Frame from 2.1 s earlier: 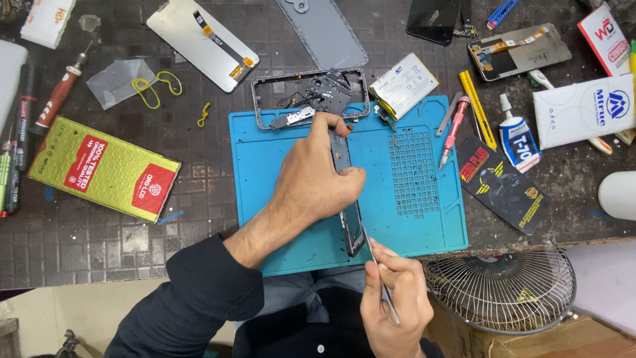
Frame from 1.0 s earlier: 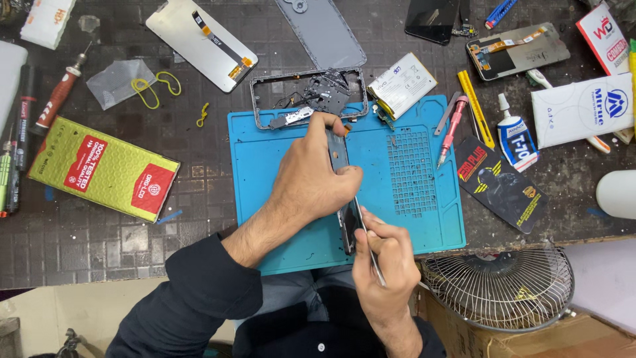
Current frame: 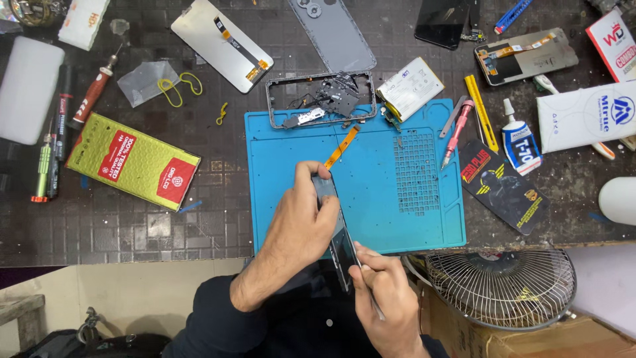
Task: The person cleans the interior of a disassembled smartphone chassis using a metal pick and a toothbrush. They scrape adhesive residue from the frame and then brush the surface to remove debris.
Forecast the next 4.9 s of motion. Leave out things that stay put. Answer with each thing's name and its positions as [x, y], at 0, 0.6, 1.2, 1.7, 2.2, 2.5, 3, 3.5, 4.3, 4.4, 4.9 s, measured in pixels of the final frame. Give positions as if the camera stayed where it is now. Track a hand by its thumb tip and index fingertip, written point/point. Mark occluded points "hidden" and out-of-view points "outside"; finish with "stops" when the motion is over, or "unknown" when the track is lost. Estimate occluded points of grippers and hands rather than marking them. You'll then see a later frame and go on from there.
flat metal pick: [367, 278] [360, 257] [368, 244] [402, 276] [372, 246] [373, 233] [373, 244] [370, 240] [379, 230] stops
left hand: [329, 195]/[323, 175] [325, 191]/[327, 179] [318, 191]/[321, 184] [318, 193]/[318, 185] [311, 209]/[311, 196] [311, 208]/[313, 196] [306, 206]/[308, 197] [309, 206]/[308, 198] [305, 202]/[303, 195] [308, 203]/[306, 195] [329, 221]/[326, 213]
right hand: [352, 268]/[362, 271] [348, 248]/[359, 253] [354, 235]/[367, 239] [403, 280]/[398, 259] [355, 239]/[363, 235] [370, 231]/[372, 225] [361, 245]/[369, 234] [360, 244]/[368, 233] [370, 232]/[372, 221] stops

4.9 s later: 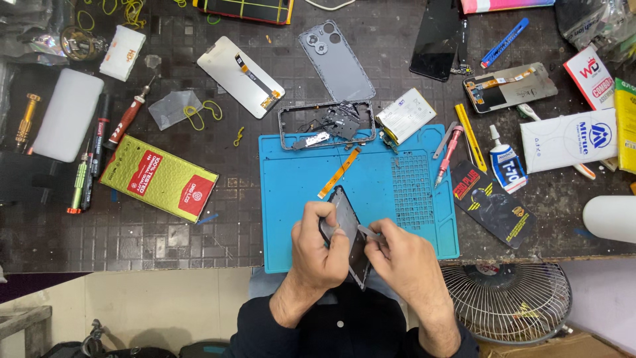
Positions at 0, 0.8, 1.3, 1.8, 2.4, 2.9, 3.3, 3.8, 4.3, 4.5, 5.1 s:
smartphone chassis with grey plate and black patch: [350, 237] [336, 221] [341, 221] [344, 220] [344, 221] [344, 209] [368, 200] [348, 195] stops
flat metal pick: [377, 238] [386, 231] [393, 226] [390, 218] [397, 252] [403, 281] [400, 265] [396, 245] [392, 225] [392, 216] [389, 227]
left hand: [334, 228]/[331, 220] [313, 220]/[301, 213] [322, 223]/[311, 216] [329, 225]/[317, 221] [323, 228]/[309, 222] [315, 219]/[286, 191] [327, 208]/[324, 195] [332, 196]/[320, 179] stops
right hand: [369, 241]/[374, 229] [415, 232]/[410, 239] [376, 221]/[380, 209] [375, 214]/[380, 206] [424, 204]/[418, 203] [399, 240]/[396, 238] [420, 223]/[415, 219] [398, 217]/[405, 198] [376, 216]/[379, 205] [376, 214]/[378, 206] [374, 221]/[375, 208]

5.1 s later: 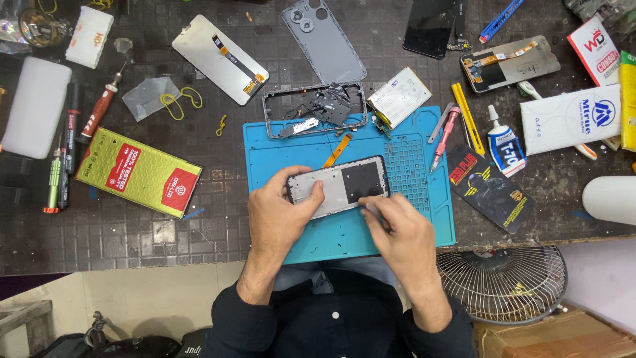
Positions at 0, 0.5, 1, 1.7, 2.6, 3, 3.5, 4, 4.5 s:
flat metal pick: [381, 219] [361, 222] [337, 223] [369, 218] [364, 221] [362, 223] [348, 212] [359, 222] [410, 203]
right hand: [365, 213]/[366, 199] [349, 221]/[347, 205] [344, 221]/[337, 211] [364, 208]/[359, 206] [351, 210]/[353, 204] [354, 217]/[357, 205] [344, 210]/[347, 203] [355, 218]/[354, 206] [403, 189]/[396, 188]

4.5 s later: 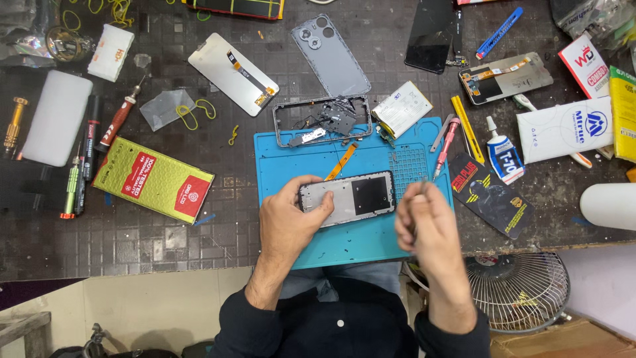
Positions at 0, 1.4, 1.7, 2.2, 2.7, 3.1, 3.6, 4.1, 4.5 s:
smartphone chassis with grey plate and black patch: [347, 199] [338, 184] [335, 180] [326, 180] [326, 184] [328, 185] [327, 193] [348, 198] [354, 199]
flat metal pick: [418, 207] [509, 182] stops
orange and white toothbrush: [579, 158] [579, 158] [579, 158] [618, 178] outside [573, 238] [543, 265] [431, 254] [375, 285]
white Mtrue box: [565, 130] [565, 130] [565, 130] [597, 123] [561, 120] [508, 139] stops
left hand: [330, 195]/[317, 181] [310, 192]/[299, 178] [309, 193]/[299, 179] [306, 193]/[291, 175] [303, 190]/[294, 175] [308, 191]/[300, 172] [298, 191]/[309, 177] [312, 194]/[328, 177] [318, 197]/[332, 179]
right hand: [409, 196]/[403, 194] [597, 186]/[608, 171] [571, 173]/[592, 158] [602, 185]/[612, 184] outside [614, 233]/[591, 224] [607, 274]/[575, 257] [436, 272]/[439, 251] [391, 297]/[388, 278]

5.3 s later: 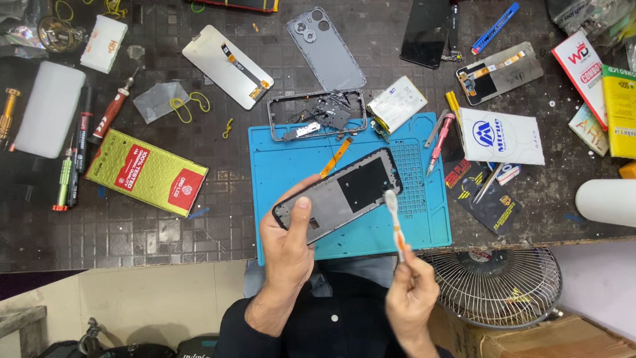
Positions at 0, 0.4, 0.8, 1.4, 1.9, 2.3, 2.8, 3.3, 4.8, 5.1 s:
smartphone chassis with grey plate and black patch: [338, 196] [340, 191] [334, 196] [317, 184] [350, 198] [354, 198] [352, 196] [343, 193] [330, 209] [319, 200]
orange and white toothbrush: [401, 244] [363, 266] [343, 280] [467, 279] [434, 224] [414, 211] [425, 222] [394, 203] [411, 210] [393, 218]
left hand: [306, 200]/[315, 181] [305, 197]/[316, 178] [299, 199]/[305, 180] [281, 194]/[292, 173] [287, 194]/[322, 181] [292, 200]/[323, 186] [291, 200]/[319, 185] [288, 205]/[312, 185] [335, 215]/[341, 185] [283, 184]/[328, 166]
right hand: [392, 269]/[393, 259] [370, 280]/[369, 265] [365, 293]/[363, 277] [447, 287]/[419, 291] [392, 236]/[390, 232] [368, 225]/[370, 225] [386, 236]/[384, 238] [363, 223]/[363, 215] [385, 225]/[379, 231] [396, 242]/[396, 218]

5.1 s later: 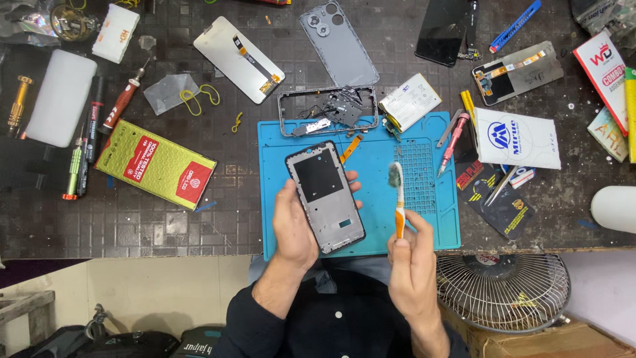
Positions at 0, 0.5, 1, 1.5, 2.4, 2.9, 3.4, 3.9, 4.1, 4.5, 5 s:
smartphone chassis with grey plate and black patch: [325, 197] [320, 195] [310, 194] [266, 175] [266, 177] [298, 178] [311, 180] [315, 179] [323, 186] [335, 192] [332, 198]
orange and white toothbrush: [399, 217] [375, 256] [374, 259] [359, 284] [363, 248] [345, 269] [388, 255] [393, 273] [383, 272] [373, 273] [392, 263]
left hand: [289, 179]/[335, 162] [280, 176]/[333, 158] [270, 180]/[318, 160] [211, 166]/[270, 136] [210, 170]/[263, 132] [238, 167]/[319, 139] [253, 172]/[331, 141] [255, 169]/[338, 140] [268, 174]/[340, 145] [286, 172]/[351, 151] [281, 178]/[349, 155]
right hand: [402, 242]/[403, 217] [377, 278]/[375, 250] [382, 281]/[371, 251] [346, 271]/[353, 248] [355, 260]/[367, 234] [355, 287]/[350, 259] [386, 271]/[392, 246] [388, 281]/[400, 256] [363, 265]/[376, 249] [356, 261]/[356, 255] [356, 269]/[356, 270]

